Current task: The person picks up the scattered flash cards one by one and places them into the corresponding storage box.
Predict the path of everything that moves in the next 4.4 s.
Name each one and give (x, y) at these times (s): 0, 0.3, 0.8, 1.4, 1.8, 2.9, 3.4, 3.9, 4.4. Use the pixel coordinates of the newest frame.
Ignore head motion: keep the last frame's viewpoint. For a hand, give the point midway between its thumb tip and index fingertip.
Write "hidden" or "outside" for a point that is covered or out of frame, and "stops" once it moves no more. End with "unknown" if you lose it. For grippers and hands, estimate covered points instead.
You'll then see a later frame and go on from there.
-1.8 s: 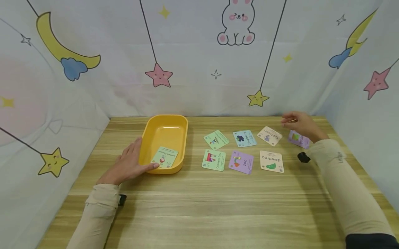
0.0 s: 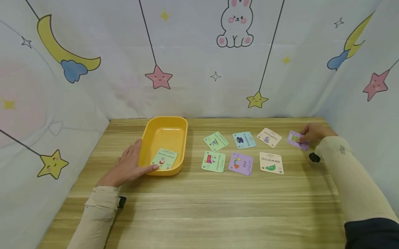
purple "garden" flash card: (298, 140) (298, 140) (298, 140) (299, 140) (300, 140) (298, 137) (297, 135) (297, 135) (295, 133)
right hand: (295, 140) (294, 142) (295, 141) (297, 140) (297, 138) (294, 135) (293, 134) (293, 133) (291, 131)

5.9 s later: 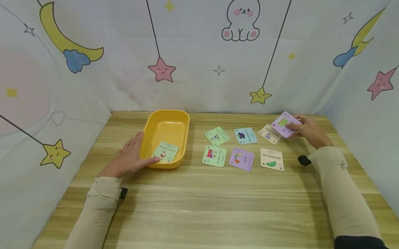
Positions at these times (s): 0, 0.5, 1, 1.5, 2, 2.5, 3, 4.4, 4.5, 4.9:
purple "garden" flash card: (286, 124) (282, 124) (279, 124) (275, 122) (270, 122) (263, 123) (255, 123) (238, 125) (237, 125) (234, 125)
right hand: (282, 123) (278, 123) (274, 123) (271, 122) (265, 121) (258, 122) (251, 121) (234, 125) (233, 124) (230, 125)

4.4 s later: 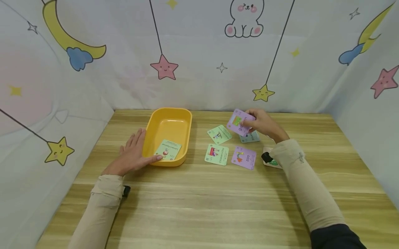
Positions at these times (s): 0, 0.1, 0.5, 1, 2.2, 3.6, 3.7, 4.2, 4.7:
purple "garden" flash card: (241, 122) (240, 122) (237, 123) (231, 121) (221, 123) (204, 123) (204, 123) (201, 124) (198, 126)
right hand: (237, 122) (236, 122) (233, 123) (227, 120) (217, 122) (201, 123) (201, 123) (198, 124) (195, 126)

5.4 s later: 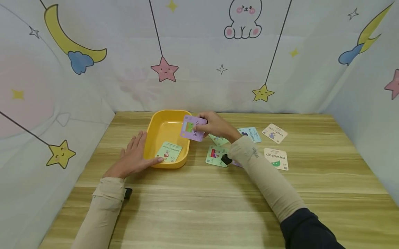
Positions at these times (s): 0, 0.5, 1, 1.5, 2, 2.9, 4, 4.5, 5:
purple "garden" flash card: (193, 128) (191, 128) (188, 129) (184, 128) (182, 127) (176, 127) stops
right hand: (191, 128) (188, 127) (185, 128) (181, 128) (179, 126) (174, 127) stops

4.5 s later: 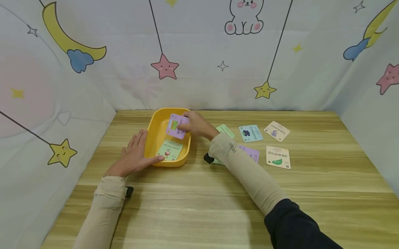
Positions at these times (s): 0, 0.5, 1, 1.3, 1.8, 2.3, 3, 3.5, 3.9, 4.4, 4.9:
purple "garden" flash card: (178, 126) (178, 126) (177, 126) (176, 129) (166, 147) stops
right hand: (176, 126) (176, 126) (176, 127) (175, 127) (174, 127) (178, 124) (203, 128) (227, 131) (242, 137) (256, 143) (265, 146)

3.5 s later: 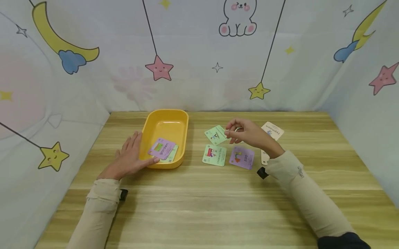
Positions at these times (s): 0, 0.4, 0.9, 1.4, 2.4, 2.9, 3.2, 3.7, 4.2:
right hand: (222, 132) (237, 137) (251, 143) (260, 146) (268, 151) stops

